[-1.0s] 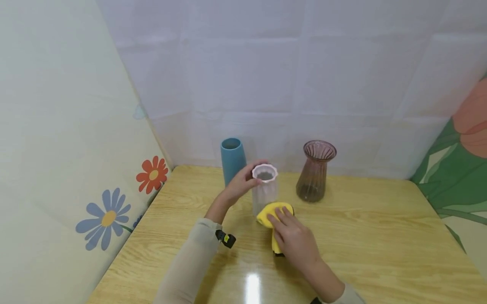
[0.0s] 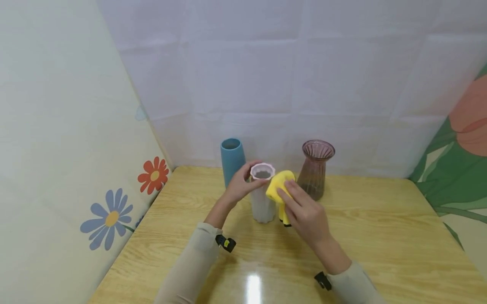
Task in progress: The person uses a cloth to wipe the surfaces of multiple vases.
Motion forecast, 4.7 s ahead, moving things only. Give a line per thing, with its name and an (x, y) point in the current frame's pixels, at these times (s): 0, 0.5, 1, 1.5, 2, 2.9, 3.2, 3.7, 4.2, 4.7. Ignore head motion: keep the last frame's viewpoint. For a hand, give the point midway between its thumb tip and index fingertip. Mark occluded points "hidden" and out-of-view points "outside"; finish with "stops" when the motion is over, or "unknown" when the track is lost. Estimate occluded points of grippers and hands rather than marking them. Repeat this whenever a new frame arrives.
yellow cleaning cloth: (280, 186) (277, 186) (276, 189) (276, 190) (277, 197) (278, 207) (278, 211) (278, 213) (279, 213) (282, 211)
right hand: (273, 196) (266, 198) (260, 202) (261, 207) (260, 212) (261, 221) (262, 224) (268, 221) (273, 219) (277, 216)

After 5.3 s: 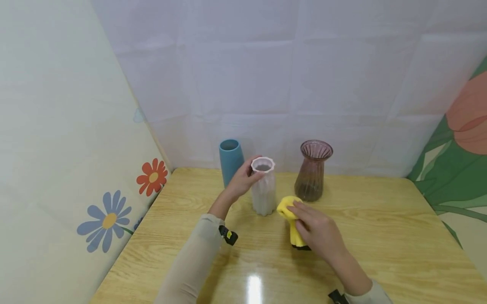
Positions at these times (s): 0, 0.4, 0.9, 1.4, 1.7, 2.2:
yellow cleaning cloth: (289, 208) (295, 205) (304, 200) (312, 195) (322, 189) (331, 185)
white ribbed vase: (263, 187) (264, 184) (265, 181) (266, 177) (266, 175) (267, 172)
left hand: (254, 164) (256, 162) (257, 158) (259, 154) (259, 152) (256, 147)
right hand: (284, 214) (290, 210) (300, 205) (310, 200) (319, 193) (328, 188)

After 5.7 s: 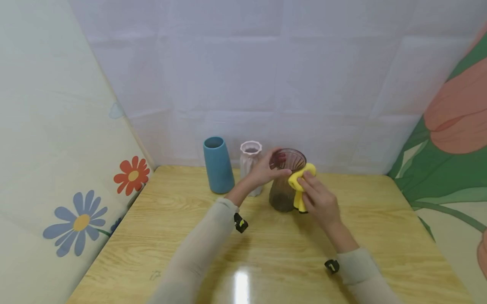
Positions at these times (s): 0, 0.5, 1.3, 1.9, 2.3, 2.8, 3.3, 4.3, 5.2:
yellow cleaning cloth: hidden (289, 186) (273, 197) (265, 197) (266, 200) (267, 208) (269, 212) (271, 217) (270, 195)
purple glass vase: hidden (271, 190) (256, 202) (248, 201) (247, 202) (250, 202) stops

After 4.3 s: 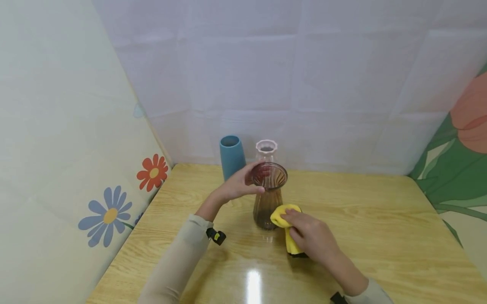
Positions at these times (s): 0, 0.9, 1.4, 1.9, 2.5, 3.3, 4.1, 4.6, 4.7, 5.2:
yellow cleaning cloth: (286, 215) (285, 193) (284, 192) (281, 193) (280, 194) (280, 206) (281, 212) (283, 214) (281, 214) (287, 194)
right hand: (277, 221) (280, 202) (275, 202) (273, 203) (270, 206) (267, 217) (267, 224) (268, 226) (270, 224) (282, 203)

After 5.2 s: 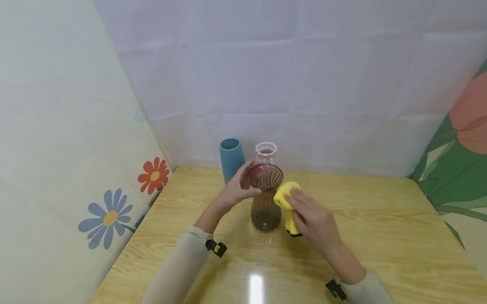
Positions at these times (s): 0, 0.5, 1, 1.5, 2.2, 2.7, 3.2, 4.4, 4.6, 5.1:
yellow cleaning cloth: (286, 195) (283, 191) (280, 196) (279, 203) (279, 210) (281, 214) (283, 210) (279, 194) (278, 194) (277, 199)
right hand: (282, 204) (274, 200) (270, 208) (267, 215) (266, 223) (265, 229) (277, 216) (270, 203) (269, 205) (266, 210)

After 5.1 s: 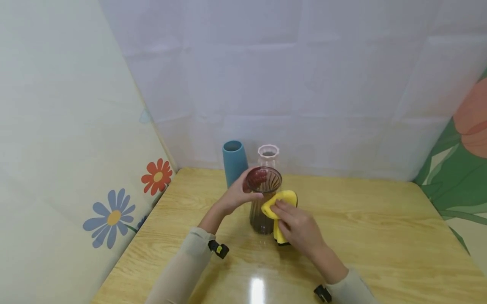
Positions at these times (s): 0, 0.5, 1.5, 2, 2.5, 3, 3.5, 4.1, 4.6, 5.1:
yellow cleaning cloth: (279, 201) (281, 209) (282, 216) (285, 197) (282, 193) (279, 197) (278, 204) (280, 210) (280, 216) (286, 194)
right hand: (267, 212) (267, 220) (271, 225) (280, 205) (274, 204) (267, 209) (266, 217) (265, 224) (269, 226) (282, 203)

